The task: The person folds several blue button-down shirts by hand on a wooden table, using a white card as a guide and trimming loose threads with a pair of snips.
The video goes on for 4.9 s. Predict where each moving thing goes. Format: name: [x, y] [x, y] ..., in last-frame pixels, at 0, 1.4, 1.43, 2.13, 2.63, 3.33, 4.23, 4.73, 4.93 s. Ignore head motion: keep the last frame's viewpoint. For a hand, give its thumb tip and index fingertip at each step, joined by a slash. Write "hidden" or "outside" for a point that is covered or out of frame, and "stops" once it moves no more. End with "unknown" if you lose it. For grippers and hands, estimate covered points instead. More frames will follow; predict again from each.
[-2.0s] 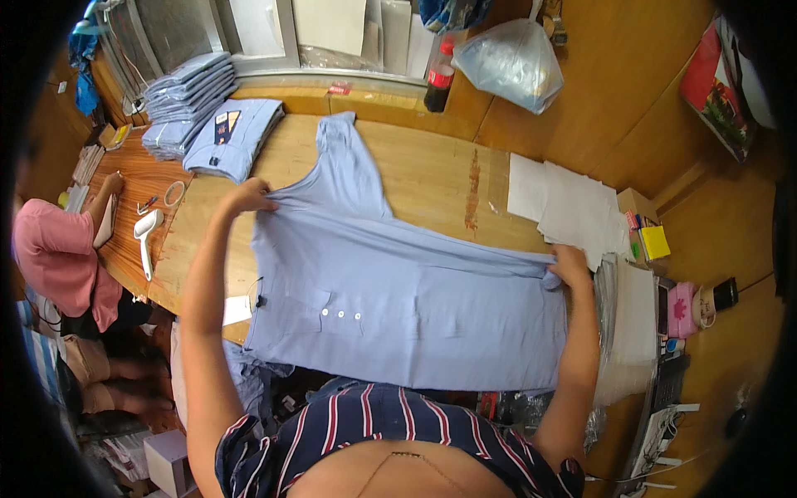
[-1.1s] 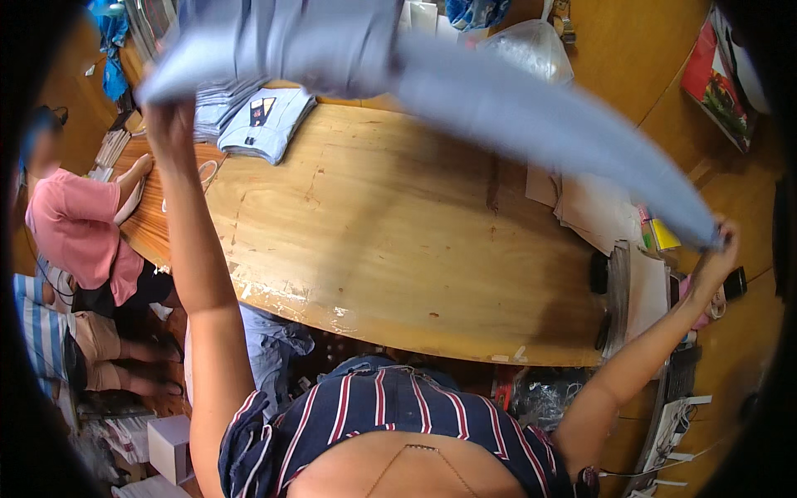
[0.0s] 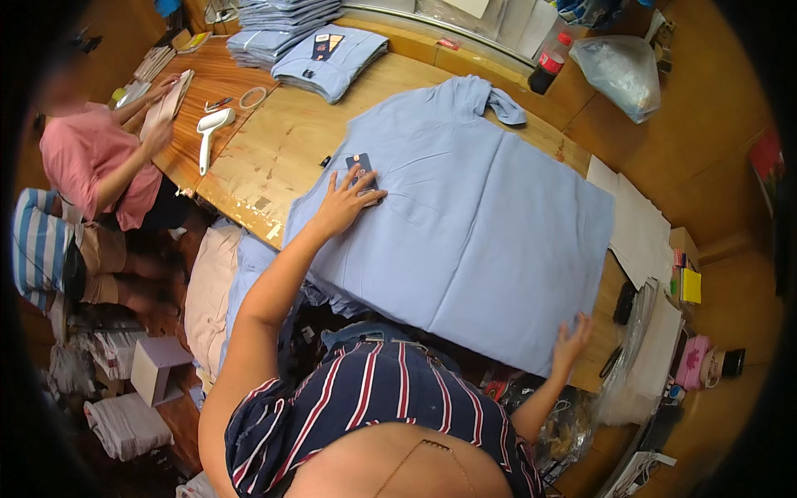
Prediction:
light blue buttoned shirt: [461, 224] [468, 220] [468, 220] [468, 220] [468, 220] [466, 221] [446, 263] [441, 259] [436, 262]
off-white folding card: [641, 237] [636, 237] [636, 234] [380, 196] [366, 191] [359, 228] stops
left hand: [359, 203]/[372, 190] [312, 207]/[311, 181] [311, 215]/[309, 189] [298, 193]/[310, 194] [350, 220]/[343, 199] [378, 110]/[381, 105] [317, 237]/[338, 199] [347, 214]/[349, 197] [340, 186]/[339, 181]
right hand: [563, 329]/[578, 319] [631, 264]/[643, 273] [636, 267]/[643, 274] [429, 274]/[411, 256] [396, 261]/[385, 247] [599, 198]/[598, 186] [597, 335]/[602, 327] [455, 235]/[466, 212] [429, 218]/[437, 205]

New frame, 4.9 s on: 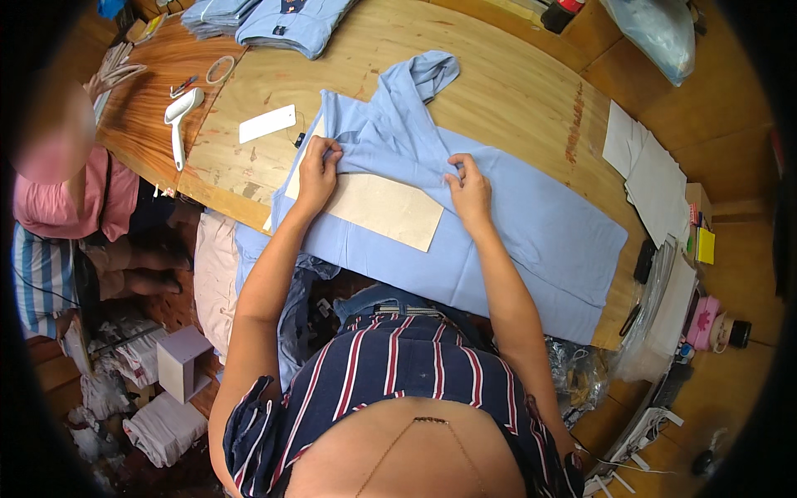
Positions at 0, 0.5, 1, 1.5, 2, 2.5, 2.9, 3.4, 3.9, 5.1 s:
light blue buttoned shirt: [455, 224] [452, 223] [454, 224] [454, 227] [476, 227] [461, 213] [459, 200] [462, 207] [469, 214] [465, 227]
left hand: [338, 152]/[336, 147] [346, 152]/[348, 147] [428, 169]/[436, 149] [429, 166]/[435, 150] [429, 166]/[436, 151] [425, 165]/[432, 142] [318, 176]/[327, 163] [318, 168]/[330, 150] [310, 151]/[323, 145] [281, 242]/[283, 241]
right hand: [445, 178]/[452, 161] [456, 171]/[456, 161] [439, 176]/[440, 171] [440, 178]/[441, 172] [431, 189]/[427, 186] [393, 263]/[386, 255] [467, 74]/[475, 65] [548, 85]/[550, 90] [421, 324]/[419, 324] [560, 343]/[569, 338]

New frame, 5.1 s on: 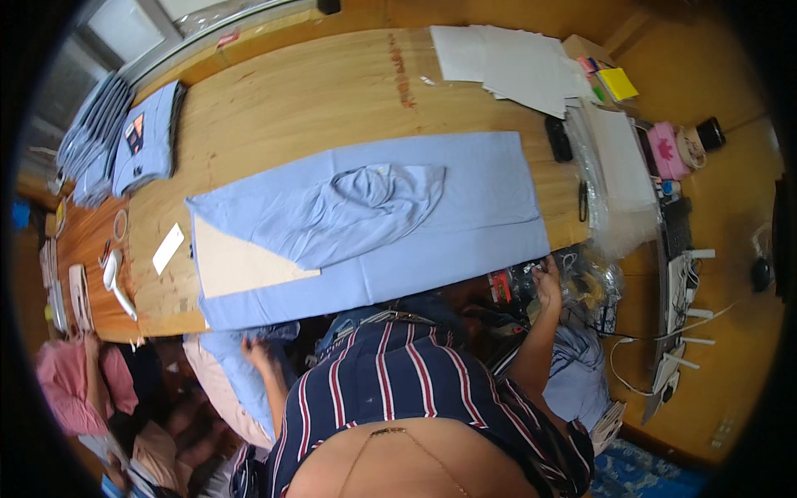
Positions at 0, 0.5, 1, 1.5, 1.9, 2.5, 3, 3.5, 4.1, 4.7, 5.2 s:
light blue buttoned shirt: [380, 224] [371, 237] [361, 220] [354, 211] [312, 220] [293, 214] [309, 207] [338, 212] [373, 202] [337, 211] [328, 214]
left hand: [243, 333]/[245, 330] [228, 347]/[221, 323] [174, 227]/[172, 193] [185, 178]/[175, 168] [205, 351]/[183, 339] [220, 279]/[207, 269] [216, 275]/[199, 257] [210, 278]/[193, 255] [365, 224]/[356, 183] [344, 159]/[365, 163] [392, 188]/[373, 146]
right hand: [535, 263]/[542, 253] [565, 257]/[565, 246] [553, 187]/[554, 176] [515, 145]/[525, 127] [320, 168]/[314, 162] [309, 70]/[321, 59] [247, 68]/[244, 60] [459, 185]/[457, 183] [535, 203]/[551, 201] [405, 215]/[391, 198] [469, 239]/[464, 229]

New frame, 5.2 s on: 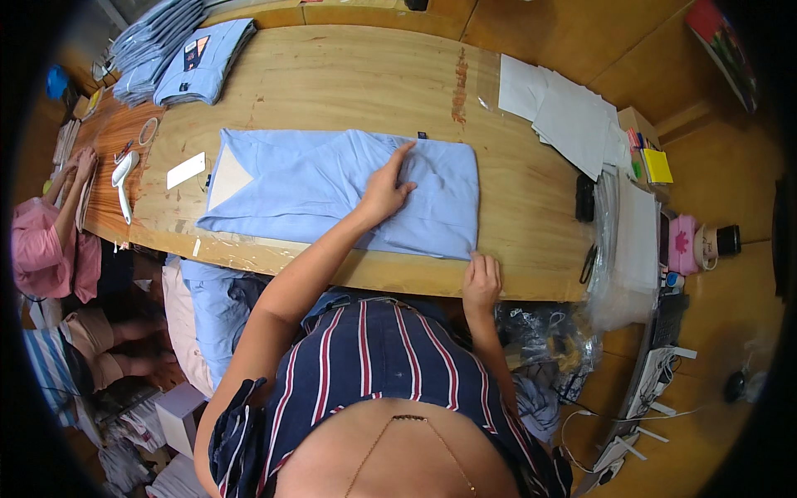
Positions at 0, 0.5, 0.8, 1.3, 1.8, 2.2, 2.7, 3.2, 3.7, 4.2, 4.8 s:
light blue buttoned shirt: [349, 193] [355, 191] [351, 190] [348, 192] [350, 219] [357, 212] [370, 206] [376, 152] [380, 193] stops
left hand: [418, 189]/[415, 144] [463, 254]/[473, 213] [462, 267]/[467, 227] [465, 231]/[462, 212] [287, 219]/[283, 217] [298, 175]/[286, 179] [314, 154]/[303, 154] [309, 199]/[319, 190] [334, 197]/[328, 194] [348, 124]/[341, 119] [393, 212]/[407, 186]
right hand: [471, 262]/[470, 252] [471, 150]/[473, 143] [437, 174]/[432, 154] [498, 188]/[483, 173] [358, 145]/[365, 139] [389, 131]/[403, 126] [393, 133]/[399, 119] [470, 210]/[448, 193] [444, 216]/[450, 202] [443, 205]/[461, 183] [429, 236]/[436, 226]

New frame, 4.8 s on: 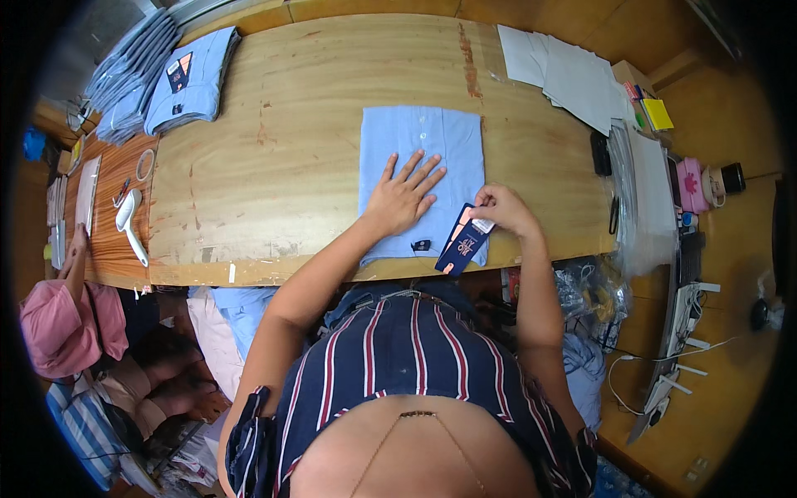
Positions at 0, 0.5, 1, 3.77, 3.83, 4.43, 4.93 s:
light blue buttoned shirt: [423, 184] [422, 178] [425, 187] [648, 96] stops
light blue buttoned shirt: [583, 380] [583, 380] [583, 380] [534, 418] [535, 417] [603, 413] [349, 324]
left hand: [435, 197]/[445, 169] [441, 222]/[441, 199] [383, 188]/[374, 161] [451, 287]/[467, 276] [442, 290]/[457, 280] [480, 334]/[506, 318] [235, 402]/[243, 386]
right hand: [471, 215]/[476, 203] [473, 171]/[469, 160] [464, 142]/[479, 124] [453, 464]/[447, 462] [454, 463]/[448, 461] [543, 401]/[543, 398] [509, 308]/[497, 296]

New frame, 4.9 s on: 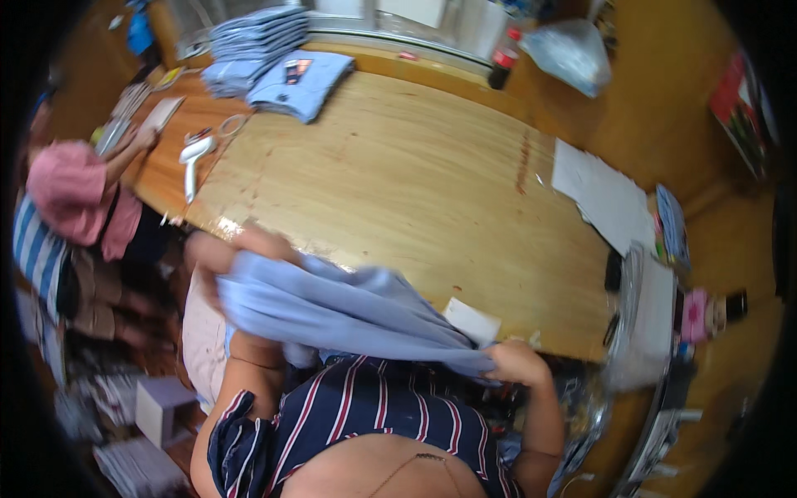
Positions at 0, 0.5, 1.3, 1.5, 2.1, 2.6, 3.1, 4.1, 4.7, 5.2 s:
light blue buttoned shirt: [349, 311] [399, 375] [417, 220] [416, 227] [404, 213] stops
black thread snips: [610, 330] [610, 330] [610, 330] [610, 330] [618, 278] [619, 235] [321, 92] [334, 118] [429, 148] [622, 288]
left hand: [243, 289]/[248, 295] [190, 215]/[171, 216] [340, 198]/[335, 174] [337, 219]/[329, 198] [216, 107]/[218, 105] [287, 114]/[286, 110] [287, 123]/[287, 125] [309, 124]/[304, 121] [323, 128]/[324, 127] [276, 232]/[279, 227]
right hand: [488, 371]/[480, 358] [649, 254]/[662, 237] [552, 254]/[568, 241] [577, 287]/[590, 282] [567, 289]/[578, 284] [614, 238]/[626, 236] [325, 107]/[330, 100] [334, 128]/[340, 131] [435, 162]/[441, 159] [622, 276]/[625, 287]

